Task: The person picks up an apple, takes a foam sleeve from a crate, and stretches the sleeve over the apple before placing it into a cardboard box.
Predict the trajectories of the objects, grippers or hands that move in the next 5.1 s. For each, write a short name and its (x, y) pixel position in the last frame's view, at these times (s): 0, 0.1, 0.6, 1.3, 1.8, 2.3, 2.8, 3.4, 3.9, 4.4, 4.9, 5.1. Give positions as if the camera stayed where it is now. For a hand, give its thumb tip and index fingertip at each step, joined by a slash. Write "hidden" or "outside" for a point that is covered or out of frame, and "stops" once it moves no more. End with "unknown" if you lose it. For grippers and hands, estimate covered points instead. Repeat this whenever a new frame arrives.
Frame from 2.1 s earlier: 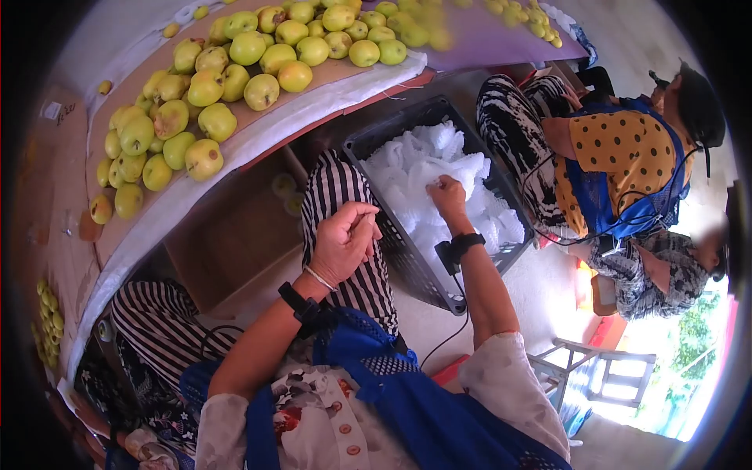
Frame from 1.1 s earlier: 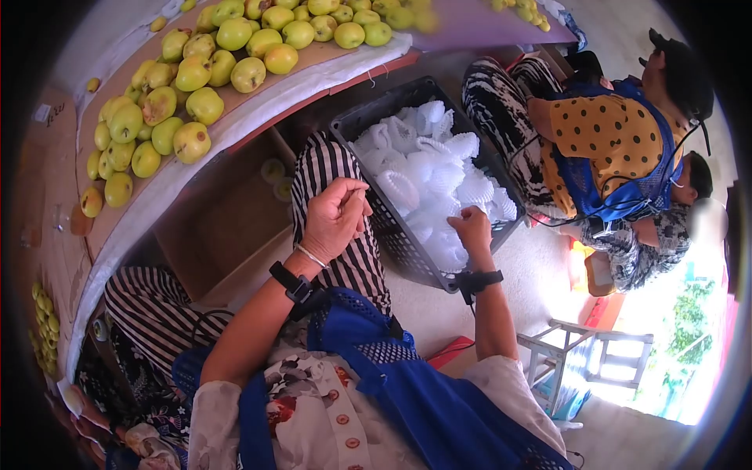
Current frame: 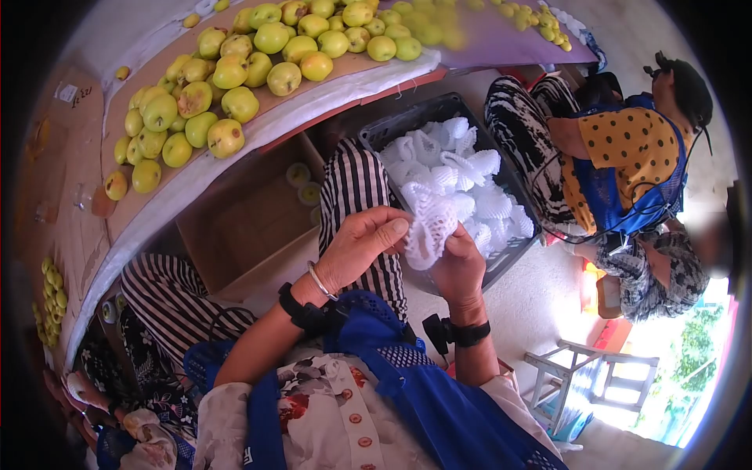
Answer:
white foam net sleeve: (429, 229) (422, 219) (395, 230) (399, 236) (396, 257) (385, 240) (366, 249) (349, 233) (365, 251) (371, 232) (381, 220) (382, 221)
white foam net sleeve: hidden hidden hidden hidden hidden (421, 201) (421, 201) (421, 201) (421, 201) (420, 194) (437, 195) (430, 200)
left hand: (405, 226)/(412, 216) (405, 226)/(406, 215) (382, 216)/(387, 216) (388, 219)/(388, 212) (387, 223)/(389, 217) (383, 204)/(386, 196) (371, 239)/(395, 236) (361, 184)/(358, 230) (417, 230)/(393, 268) (363, 188)/(359, 224) (410, 215)/(411, 200) (408, 217)/(409, 203)
right hand: (453, 239)/(428, 209) (441, 234)/(425, 213) (444, 229)/(435, 203) (396, 234)/(411, 211) (389, 257)/(385, 239) (363, 279)/(361, 246) (354, 300)/(351, 295) (347, 264)/(354, 251) (365, 239)/(378, 238) (417, 218)/(429, 203) (455, 206)/(448, 199) (449, 208)/(437, 200)

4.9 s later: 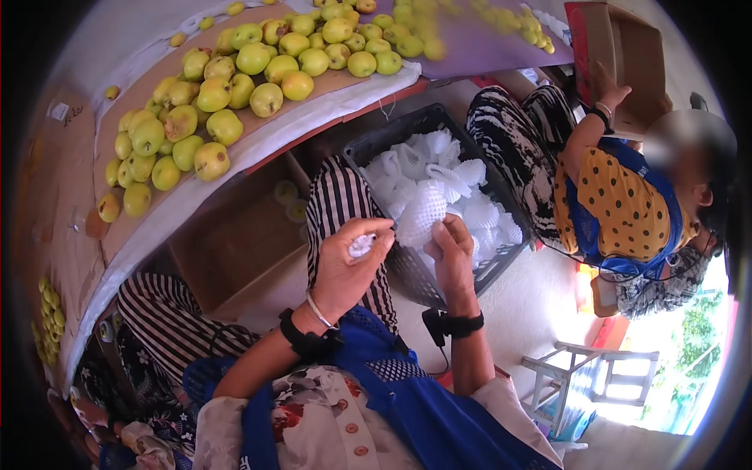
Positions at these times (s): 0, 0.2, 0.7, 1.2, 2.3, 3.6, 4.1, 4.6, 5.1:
white foam net sleeve: (362, 246) (363, 247) (352, 272) (341, 248) (357, 263) (335, 273) (324, 236) (338, 249) (356, 251)
white foam net sleeve: (421, 214) (412, 221) (411, 249) (383, 234) (406, 223) (397, 256) (383, 245) (388, 258) (382, 245)
left hand: (390, 240)/(391, 224) (388, 242)/(389, 227) (379, 249)/(379, 246) (360, 222)/(364, 224) (385, 255)/(375, 234) (358, 250)/(357, 234) (363, 238)/(354, 211) (374, 259)/(369, 241) (387, 266)/(378, 238)
right hand: (437, 225)/(431, 218) (430, 230)/(419, 222) (422, 239)/(406, 230) (454, 239)/(436, 231) (425, 235)/(417, 231) (446, 262)/(422, 229) (394, 263)/(394, 234) (387, 285)/(386, 250) (366, 279)/(370, 260)

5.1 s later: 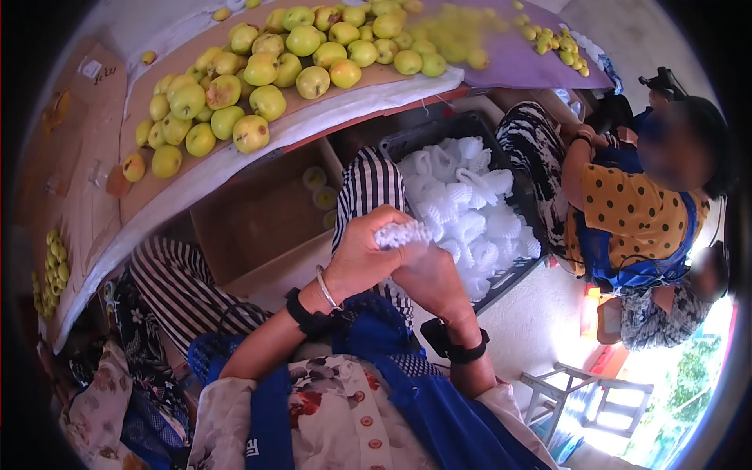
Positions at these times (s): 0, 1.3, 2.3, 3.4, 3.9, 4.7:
white foam net sleeve: (390, 237) (353, 255) hidden (211, 163) (219, 158) (210, 168)
white foam net sleeve: (414, 236) (363, 249) hidden (323, 194) (338, 200) (298, 226)
left hand: (421, 253)/(415, 226) (401, 250)/(390, 266) (155, 342)/(206, 366) (204, 185)/(191, 168) (200, 177)/(200, 171) (293, 230)/(286, 221)
right hand: (395, 266)/(400, 249) (348, 268)/(350, 259) (286, 368)/(275, 340) (325, 221)/(319, 219) (339, 226)/(334, 229) (320, 239)/(318, 237)

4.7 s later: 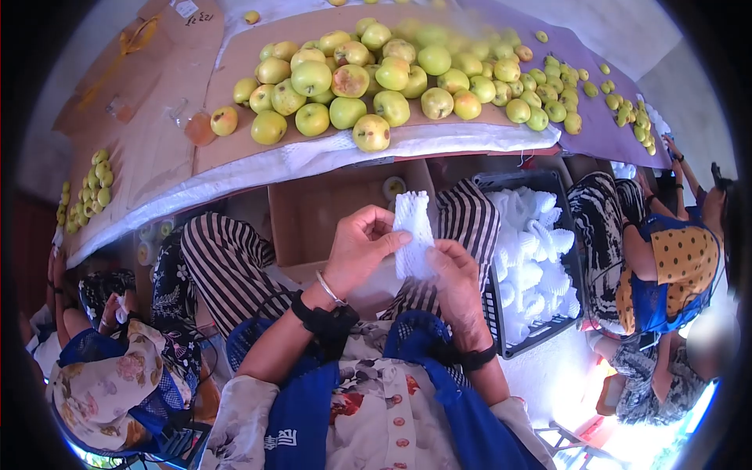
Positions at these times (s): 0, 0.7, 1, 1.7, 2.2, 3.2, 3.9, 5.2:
white foam net sleeve: (412, 235) (420, 249) (432, 253) (441, 239) (407, 203) (396, 190) (416, 225) (445, 253)
yellow-green apple: (466, 105) (466, 105) (466, 105) (466, 105) (466, 105) (472, 121) (453, 248) (478, 270)
left hand: (407, 237)/(401, 227) (409, 227)/(412, 219) (416, 234)/(421, 226) (433, 232)/(434, 218) (400, 197)/(398, 190) (388, 187)/(390, 178) (406, 221)/(407, 212) (452, 263)/(454, 261)
right hand: (432, 253)/(426, 250) (446, 250)/(436, 252) (446, 248)/(444, 248) (457, 240)/(459, 234) (475, 177)/(481, 173) (464, 136)/(478, 111) (467, 265)/(451, 232) (497, 272)/(475, 254)

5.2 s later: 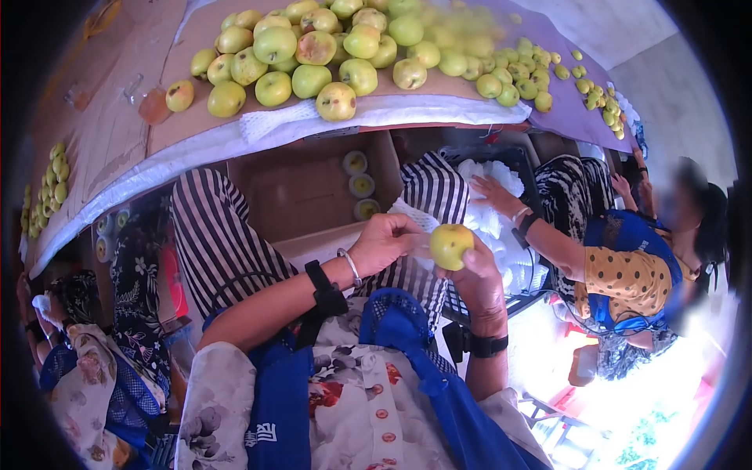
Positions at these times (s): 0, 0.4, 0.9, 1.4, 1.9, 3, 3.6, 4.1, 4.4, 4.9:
white foam net sleeve: (414, 228) (424, 241) (421, 233) (417, 221) (401, 199) (406, 206) (411, 205) (419, 203) (405, 203) (399, 218)
yellow-green apple: (451, 247) (465, 239) (435, 249) (434, 241) (422, 227) (404, 233) (402, 226) (401, 216) (382, 210) (378, 221)
left hand: (421, 238)/(423, 236) (416, 230)/(413, 234) (417, 231)/(415, 234) (417, 229)/(417, 228) (402, 211)/(413, 209) (402, 208)/(421, 209) (395, 205)/(417, 207) (399, 206)/(396, 200) (389, 204)/(372, 187) (371, 200)/(374, 198)
right hand: (472, 249)/(447, 229) (467, 250)/(464, 230) (430, 269)/(446, 234) (426, 257)/(448, 224) (407, 241)/(429, 212) (411, 252)/(429, 232) (416, 247)/(430, 232) (397, 246)/(417, 246) (381, 246)/(397, 248) (425, 229)/(435, 225)

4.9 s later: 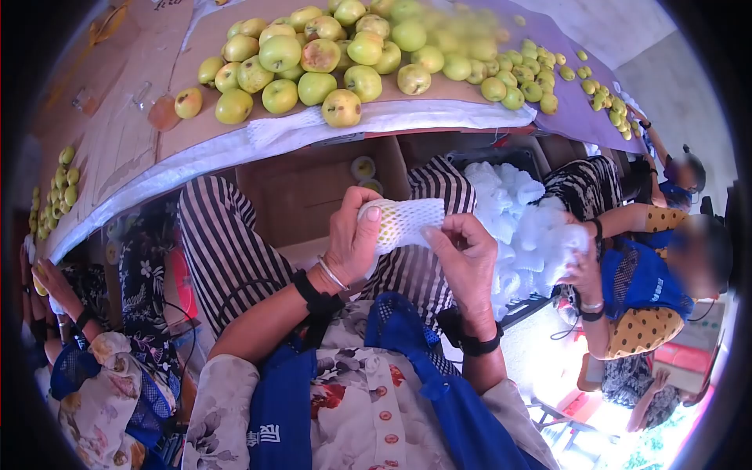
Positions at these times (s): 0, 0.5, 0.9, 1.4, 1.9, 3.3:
white foam net sleeve: (403, 223) (408, 231) (402, 229) (401, 244) (402, 224) (388, 227)
yellow-green apple: (382, 226) (387, 231) (393, 232) (395, 242) (404, 225) (386, 225)
left hand: (374, 205)/(378, 203) (384, 213)/(382, 206) (393, 214)/(383, 205) (401, 257)/(397, 222) (389, 230)/(405, 198) (376, 197)/(397, 192)
right hand: (428, 234)/(439, 229) (417, 252)/(431, 239) (399, 262)/(407, 235) (427, 245)/(413, 218) (431, 236)/(429, 224) (408, 243)/(410, 234)

